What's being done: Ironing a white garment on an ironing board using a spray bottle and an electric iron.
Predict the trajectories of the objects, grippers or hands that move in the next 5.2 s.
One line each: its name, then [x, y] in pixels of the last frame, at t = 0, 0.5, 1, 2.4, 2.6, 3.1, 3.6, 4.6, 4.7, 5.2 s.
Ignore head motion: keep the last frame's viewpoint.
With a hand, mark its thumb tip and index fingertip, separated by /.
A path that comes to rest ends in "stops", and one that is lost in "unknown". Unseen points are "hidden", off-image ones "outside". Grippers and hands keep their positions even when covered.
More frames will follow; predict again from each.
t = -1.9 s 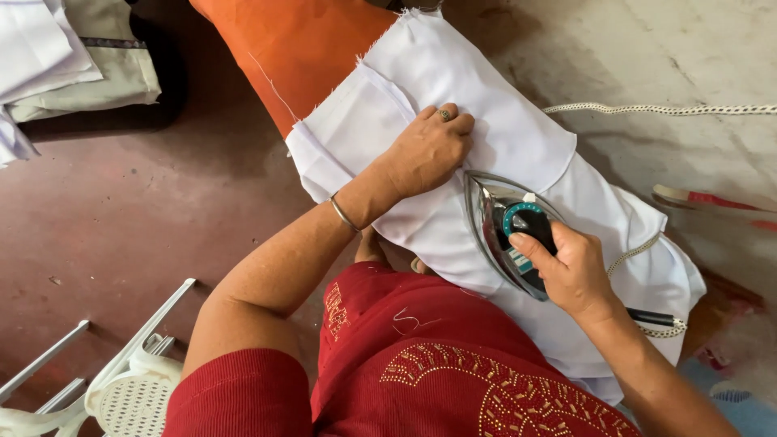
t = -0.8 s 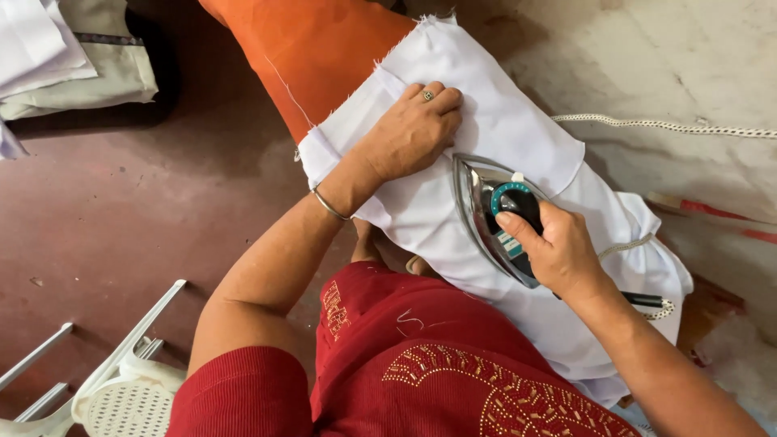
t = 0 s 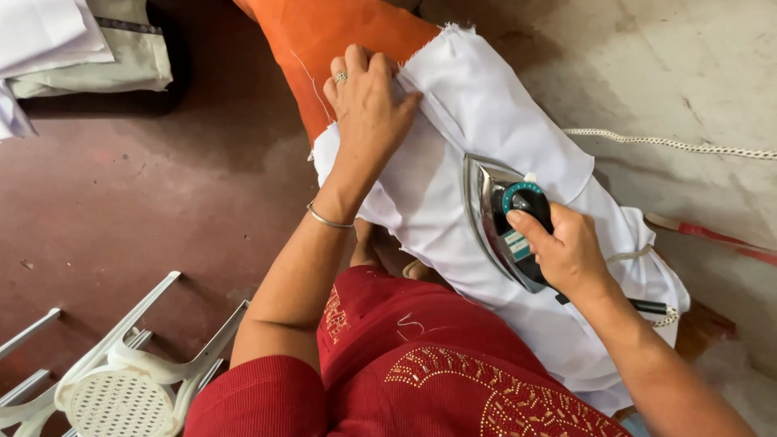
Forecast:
electric iron with teal dial: [511, 220] [505, 221] [509, 223] [472, 185] [464, 173] [463, 166] [496, 183] [502, 189] [500, 188] [471, 170]
white garment: [498, 206] [493, 210] [493, 211] [478, 218] [480, 217] [481, 221] stops
left hand: [413, 96]/[390, 84] [392, 95]/[397, 80] [399, 82]/[395, 88] [400, 71]/[392, 86] [406, 75]/[394, 83] [402, 74]/[393, 81] [403, 80]/[412, 81] [422, 140]/[432, 116] [422, 141]/[431, 115] [414, 141]/[409, 91]
right hand: [516, 215]/[538, 249] [510, 215]/[530, 249] [511, 216]/[531, 248] [473, 164]/[490, 196] [462, 146]/[483, 179] [459, 137]/[479, 171] [492, 155]/[512, 189] [502, 168]/[522, 200] [498, 166]/[519, 199] [466, 139]/[492, 175]

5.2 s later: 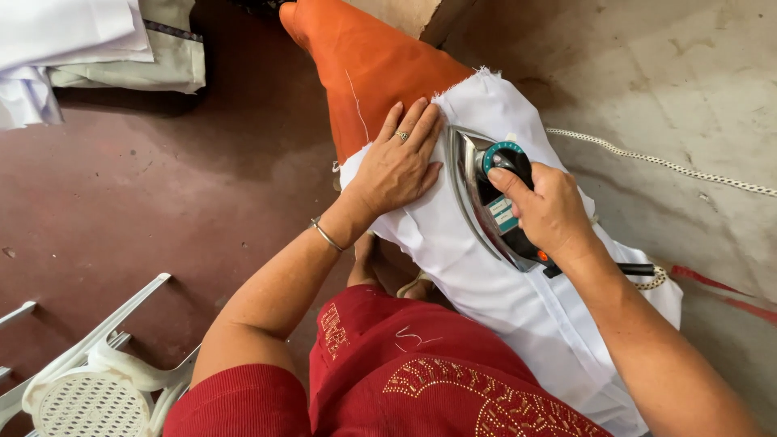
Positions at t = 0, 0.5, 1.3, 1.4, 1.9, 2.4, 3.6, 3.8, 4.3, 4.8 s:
electric iron with teal dial: [497, 197] [498, 188] [512, 200] [509, 198] [496, 180] [496, 180] [507, 201] [508, 202] [510, 205] [504, 202]
left hand: [441, 165]/[442, 119] [416, 158]/[421, 120] [432, 140]/[449, 111] [431, 140]/[449, 108] [431, 141]/[440, 96] [428, 139]/[416, 84] [432, 115]/[437, 112] [429, 113]/[435, 114] [425, 115]/[431, 116] [427, 106]/[432, 110]
right hand: [496, 168]/[515, 203] [495, 162]/[512, 196] [511, 180]/[530, 217] [507, 176]/[527, 215] [489, 149]/[514, 194] [487, 150]/[514, 194] [503, 171]/[530, 207] [507, 174]/[533, 209] [509, 181]/[535, 215] [501, 179]/[528, 213]

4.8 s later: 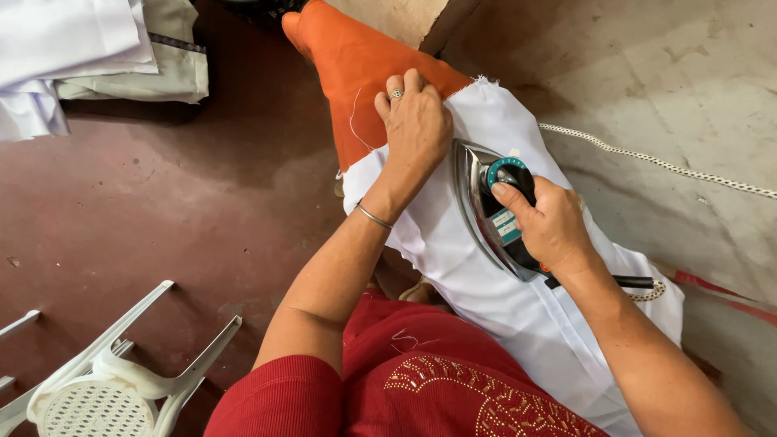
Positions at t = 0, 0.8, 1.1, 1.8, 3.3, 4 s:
electric iron with teal dial: [501, 208] [480, 168] [503, 198] [518, 223] [541, 244] [501, 176]
left hand: [424, 113]/[429, 117] [405, 106]/[407, 102] [314, 153]/[307, 140] [448, 161]/[464, 138] [477, 132]/[456, 103] [424, 126]/[438, 64]
right hand: [498, 184]/[526, 217] [472, 130]/[500, 176] [498, 166]/[514, 200] [516, 193]/[532, 232] [539, 218]/[562, 252] [493, 134]/[516, 172]

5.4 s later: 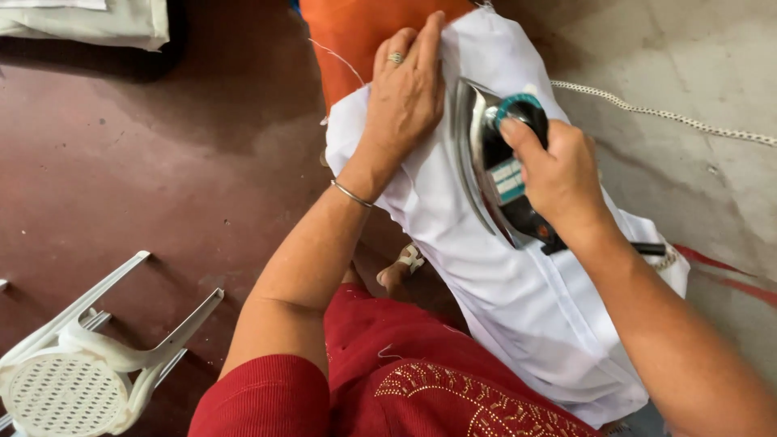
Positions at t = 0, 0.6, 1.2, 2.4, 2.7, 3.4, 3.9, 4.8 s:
electric iron with teal dial: [509, 161] [544, 246] [556, 266] [534, 200] [521, 194] [583, 307] [477, 233] [430, 181]
white garment: [492, 218] [492, 218] [492, 218] [492, 218] [492, 218] [503, 227] [508, 215] [488, 215]
left hand: [433, 69]/[435, 14] [472, 97]/[433, 36] [473, 94]/[432, 35] [425, 74]/[435, 27] [422, 76]/[428, 47] [479, 80]/[472, 31] [381, 70]/[352, 9] [338, 68]/[325, 14]
right hand: [511, 126]/[529, 175] [545, 225]/[561, 261] [568, 261]/[577, 286] [535, 171]/[553, 207] [522, 154]/[549, 197] [591, 294]/[598, 327] [485, 207]/[493, 243] [427, 139]/[448, 189]

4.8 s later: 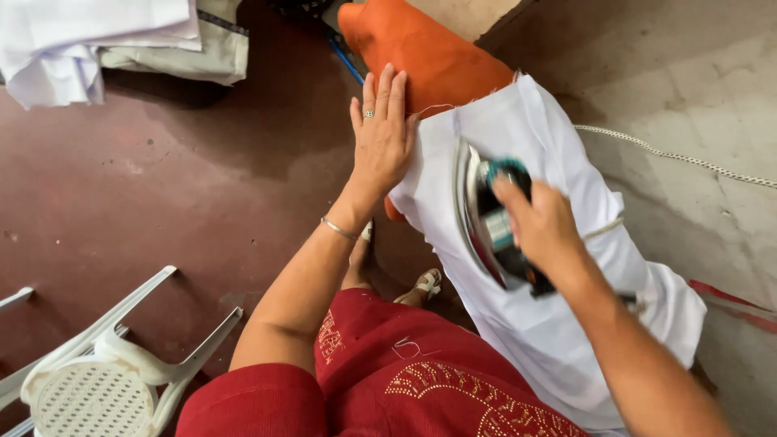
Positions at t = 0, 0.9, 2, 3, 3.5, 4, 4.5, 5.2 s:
electric iron with teal dial: [500, 216] [515, 211] [481, 141] [490, 194] [653, 421] outside [634, 412] [594, 340]
white garment: [544, 249] [544, 249] [521, 249] [570, 242] [650, 267] [571, 226] [526, 203] [535, 226]
left hand: [418, 119]/[412, 77] [455, 168]/[423, 112] [388, 172]/[384, 175] [398, 154]/[398, 146] [475, 93]/[492, 38] unknown
right hand: [501, 181]/[515, 223] [522, 180]/[526, 218] [479, 100]/[497, 143] [480, 149]/[490, 186] [659, 395]/[656, 427] outside [645, 397]/[643, 422] [586, 322]/[599, 347]

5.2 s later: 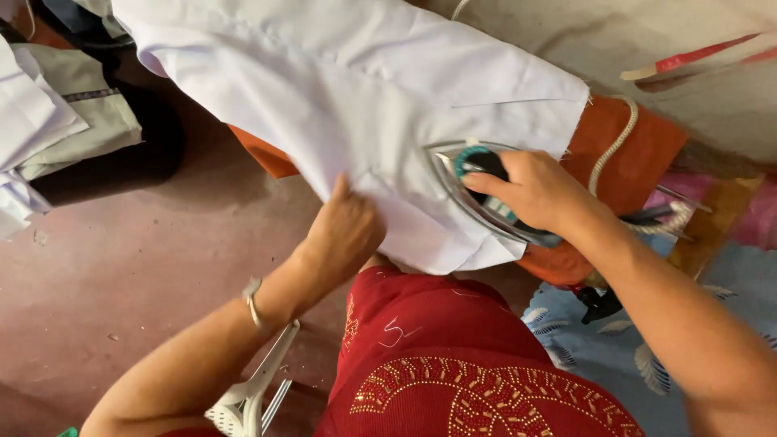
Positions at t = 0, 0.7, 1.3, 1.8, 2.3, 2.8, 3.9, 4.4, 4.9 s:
electric iron with teal dial: [486, 192] [534, 227] [465, 206] [454, 191] [504, 214] [582, 225] [443, 195] [624, 271] [564, 230]
white garment: [364, 109] [362, 101] [362, 101] [362, 101] [362, 101] [357, 104] [339, 86] [343, 100] [349, 107]
left hand: [371, 227]/[365, 227] [314, 48]/[246, 14] [311, 44]/[249, 10] [316, 44]/[248, 5] [319, 47]/[257, 8] [460, 116]/[448, 53] [295, 54]/[259, 4] [510, 127]/[503, 72] [439, 196]/[438, 149]
right hand: [460, 177]/[503, 196] [525, 228]/[557, 240] [444, 227]/[476, 225] [435, 200]/[468, 204] [485, 213]/[508, 226] [588, 216]/[625, 246] [414, 209]/[448, 214] [632, 243]/[641, 274] [570, 219]/[594, 242]

